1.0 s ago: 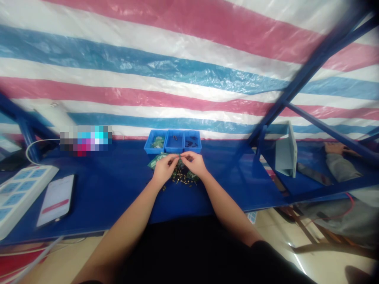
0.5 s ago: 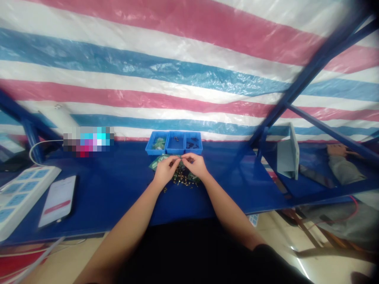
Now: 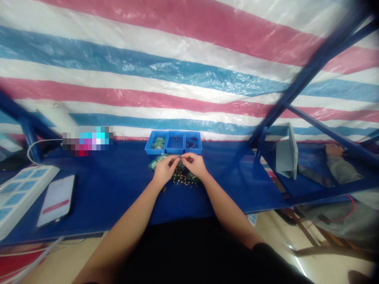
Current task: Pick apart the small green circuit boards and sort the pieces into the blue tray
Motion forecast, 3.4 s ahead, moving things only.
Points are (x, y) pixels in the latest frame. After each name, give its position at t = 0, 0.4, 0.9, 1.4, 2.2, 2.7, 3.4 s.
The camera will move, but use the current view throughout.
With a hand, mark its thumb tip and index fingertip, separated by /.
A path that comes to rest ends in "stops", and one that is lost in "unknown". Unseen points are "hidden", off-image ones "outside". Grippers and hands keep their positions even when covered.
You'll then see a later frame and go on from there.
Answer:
right hand: (183, 160)/(181, 158) (183, 160)/(181, 158) (183, 160)/(181, 157) (183, 160)/(182, 158) (186, 160)/(185, 160) (185, 172)/(182, 171) (183, 161)/(181, 159)

